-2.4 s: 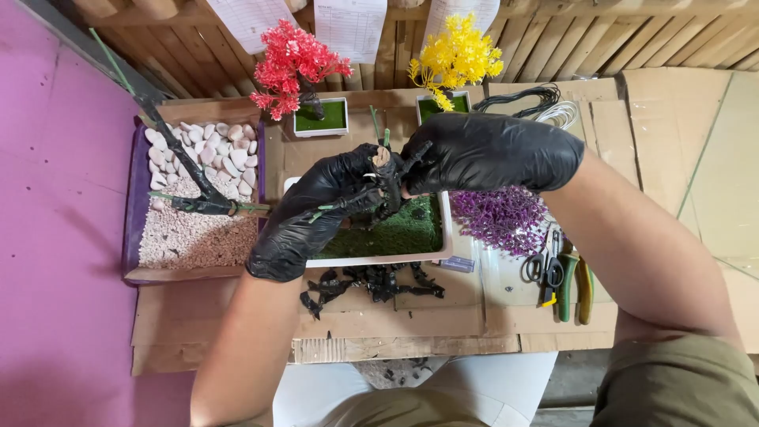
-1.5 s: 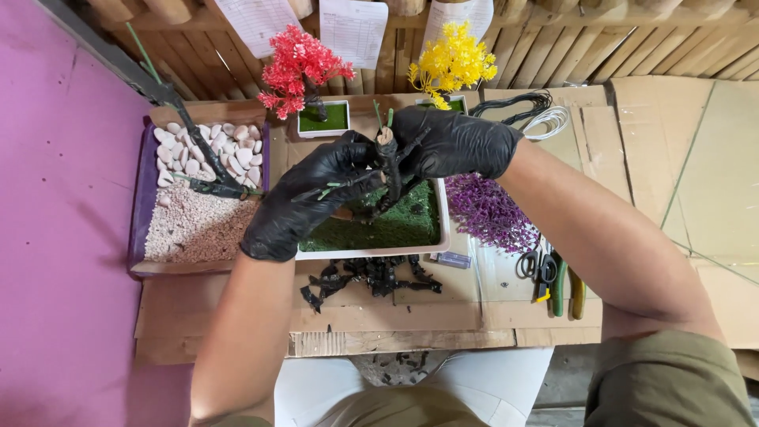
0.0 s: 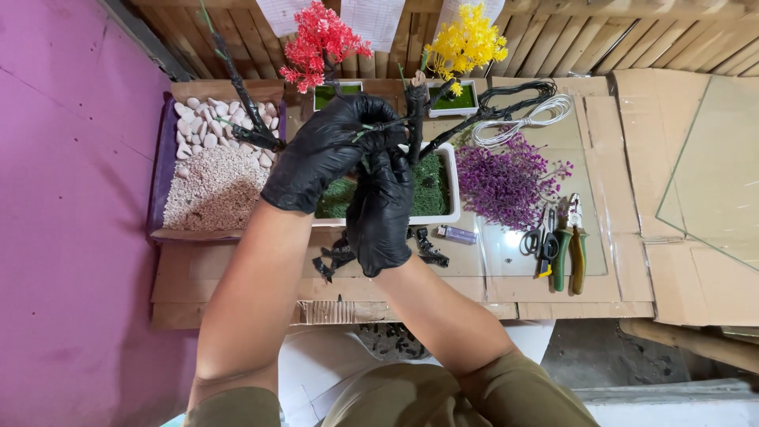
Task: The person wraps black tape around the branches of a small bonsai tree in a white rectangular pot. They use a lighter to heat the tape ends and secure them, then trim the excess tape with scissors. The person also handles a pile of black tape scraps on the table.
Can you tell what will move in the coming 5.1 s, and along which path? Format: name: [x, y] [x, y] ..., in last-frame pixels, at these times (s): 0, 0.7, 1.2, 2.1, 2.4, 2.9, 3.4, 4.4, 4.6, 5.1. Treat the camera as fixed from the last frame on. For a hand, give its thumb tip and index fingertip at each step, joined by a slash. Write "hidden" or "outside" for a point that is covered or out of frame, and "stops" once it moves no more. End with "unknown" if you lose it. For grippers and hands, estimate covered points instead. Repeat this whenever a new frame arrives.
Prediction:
left hand: [402, 130]/[400, 124] [410, 135]/[402, 147] [404, 129]/[404, 128] [415, 132]/[399, 122] [408, 137]/[409, 121] [406, 130]/[398, 134] [414, 129]/[412, 126] [399, 139]/[407, 128] [406, 137]/[417, 138] [398, 124]/[408, 118]
right hand: [376, 143]/[377, 137] [383, 158]/[377, 158] [419, 159]/[404, 148] [462, 158]/[448, 149] [457, 162]/[441, 155] [473, 141]/[456, 135] [450, 94]/[446, 111] [392, 58]/[401, 65] [402, 119]/[382, 98] [409, 51]/[390, 49]

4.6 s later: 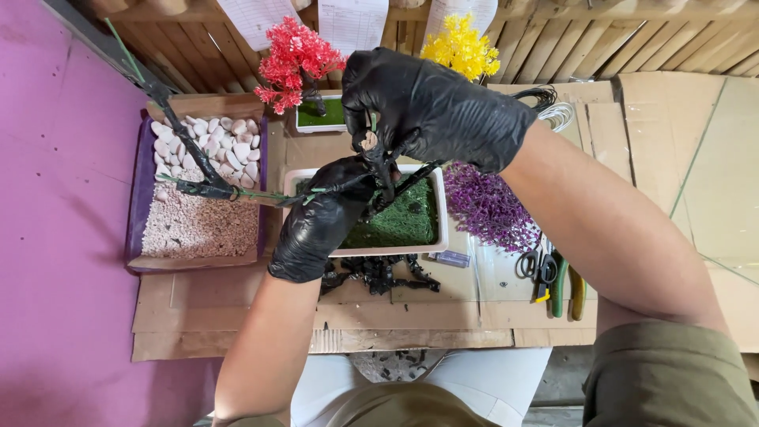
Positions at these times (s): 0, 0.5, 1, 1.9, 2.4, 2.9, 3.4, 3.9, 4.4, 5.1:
left hand: [380, 176]/[394, 175] [369, 164]/[383, 154] [371, 186]/[368, 161] [392, 160]/[401, 147] [386, 160]/[391, 142] [379, 156]/[381, 136] [393, 173]/[392, 153] [388, 174]/[386, 156] [344, 183]/[350, 149] [364, 174]/[354, 133]
right hand: [377, 153]/[352, 133] [375, 88]/[353, 88] [382, 185]/[390, 159] [408, 164]/[398, 147] [388, 166]/[391, 158] [400, 173]/[394, 174] [403, 166]/[404, 161] [399, 167]/[399, 152] [408, 187]/[407, 182] [390, 174]/[403, 173]

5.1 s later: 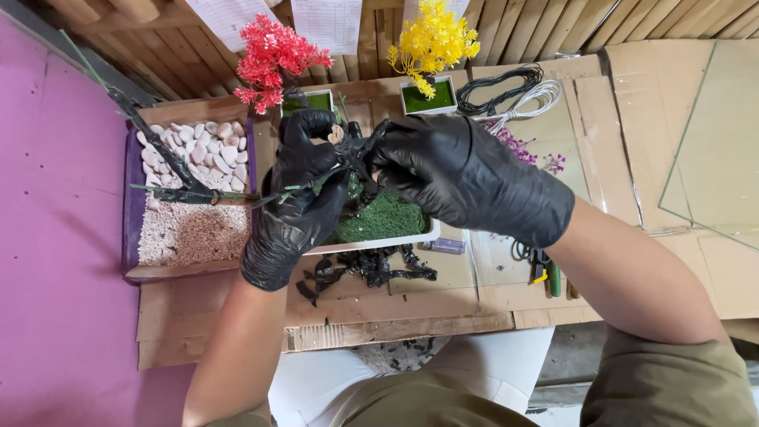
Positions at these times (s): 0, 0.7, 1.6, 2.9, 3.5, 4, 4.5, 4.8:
translucent purple lighter: [444, 246] hidden [445, 247] [413, 189] [399, 191] [379, 248] [412, 207] [421, 197]
left hand: [344, 167]/[329, 126] [336, 178]/[330, 126] [370, 185]/[366, 145] [365, 180]/[358, 146] [363, 188]/[359, 138] [342, 193]/[358, 146] [359, 182]/[355, 142] [354, 185]/[354, 142]
right hand: [365, 164]/[380, 162] [389, 188]/[394, 158] [448, 251]/[447, 250] [404, 190]/[408, 187] [371, 194]/[388, 174] [370, 233]/[381, 198] [394, 203]/[395, 199] [409, 197]/[408, 184]

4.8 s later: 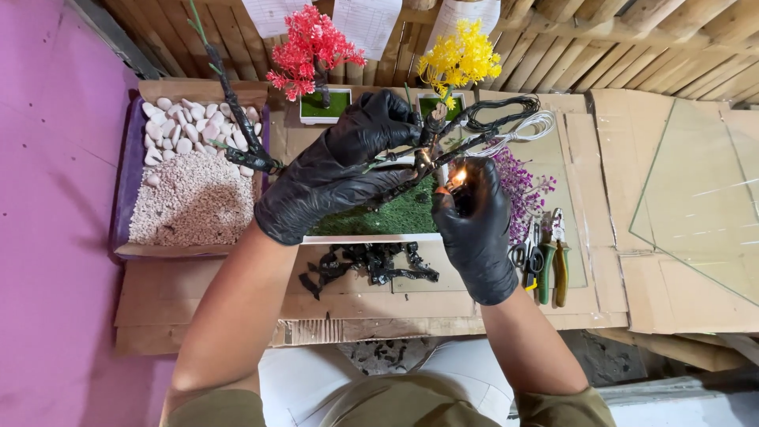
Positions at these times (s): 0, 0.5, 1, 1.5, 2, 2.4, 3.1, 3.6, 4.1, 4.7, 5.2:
translucent purple lighter: [458, 193] [442, 182] [433, 225] [443, 244] [466, 239] [487, 186] [459, 162] [455, 197] [442, 207] [451, 196] [486, 192]
left hand: [411, 172]/[422, 131] [419, 174]/[428, 133] [412, 176]/[422, 132] [403, 160]/[410, 116] [398, 202]/[373, 150] [366, 237]/[355, 211] [367, 242]/[358, 212] [368, 241]/[358, 212] [364, 242]/[359, 220] stops
right hand: [447, 192]/[451, 180] [424, 184]/[444, 174] [414, 217]/[451, 178] [427, 240]/[444, 210] [464, 241]/[457, 225] [466, 179]/[481, 166] [445, 164]/[461, 141] [429, 201]/[457, 147] [420, 214]/[442, 156] [434, 207]/[456, 142] [469, 200]/[464, 174]

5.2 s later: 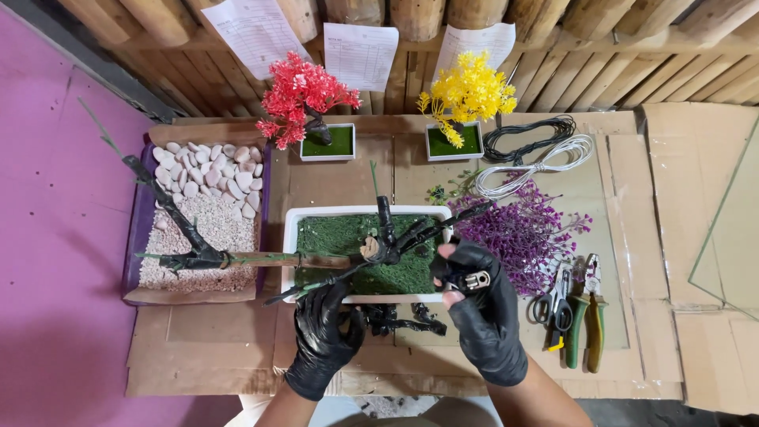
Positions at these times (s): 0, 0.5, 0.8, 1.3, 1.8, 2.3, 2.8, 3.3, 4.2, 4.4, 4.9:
bonsai tree in white rectangular pot: [369, 254] [369, 254] [369, 254] [369, 254] [369, 254] [369, 254] [369, 254] [369, 241] [367, 212] [372, 207] [376, 206]
translucent purple lighter: [471, 281] [374, 330] [386, 314] [387, 320] [503, 281] [474, 284] [465, 297] [452, 294] [472, 307] stops
left hand: [351, 306]/[344, 283] [356, 311]/[346, 288] [348, 312]/[347, 289] [361, 324]/[354, 295] [351, 317]/[351, 292] [318, 304]/[318, 294] [289, 213]/[286, 210] [300, 200]/[295, 199] [295, 211]/[299, 211] [300, 218]/[300, 222] [306, 227]/[306, 234]
right hand: [450, 290]/[447, 256] [344, 332]/[338, 325] [341, 313]/[336, 314] [334, 319]/[342, 303] [485, 299]/[498, 287] [472, 301]/[473, 284] [464, 291]/[453, 302] [445, 273]/[440, 290] [445, 193]/[440, 206] [450, 175]/[446, 188] [411, 212]/[442, 189]

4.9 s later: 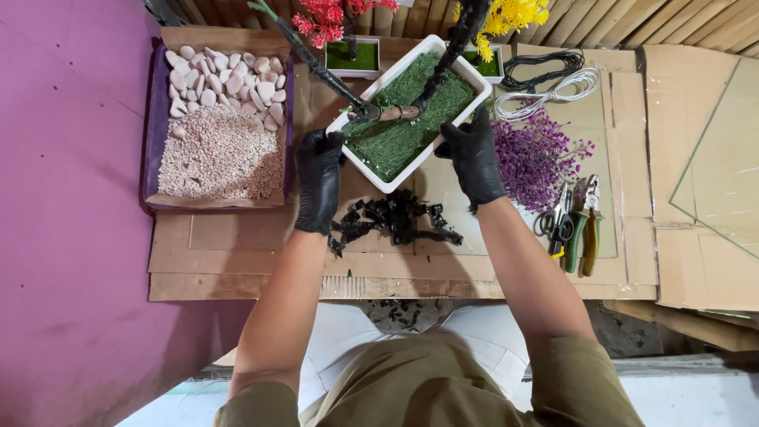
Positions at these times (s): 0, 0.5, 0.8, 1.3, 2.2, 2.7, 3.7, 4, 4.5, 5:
bonsai tree in white rectangular pot: [409, 114] [419, 109] [429, 111] [425, 124] stops
pile of black tape scraps: [394, 219] [394, 219] [394, 219] [394, 219] [372, 225] [377, 223] [400, 232] [398, 233] stops
left hand: [340, 132]/[340, 139] [360, 154]/[360, 156] [381, 165]/[377, 166] [391, 190]/[385, 194] [350, 252]/[338, 226] [365, 252]/[351, 223] [358, 252]/[347, 225] [358, 251]/[345, 227] stops
right hand: [443, 120]/[470, 103] [460, 101]/[463, 70] [467, 98]/[480, 68] [465, 108]/[473, 74] [386, 243]/[393, 207] [389, 255]/[391, 224] [457, 239]/[460, 216] [446, 233]/[444, 210] [442, 226]/[444, 209] [422, 223]/[428, 209]

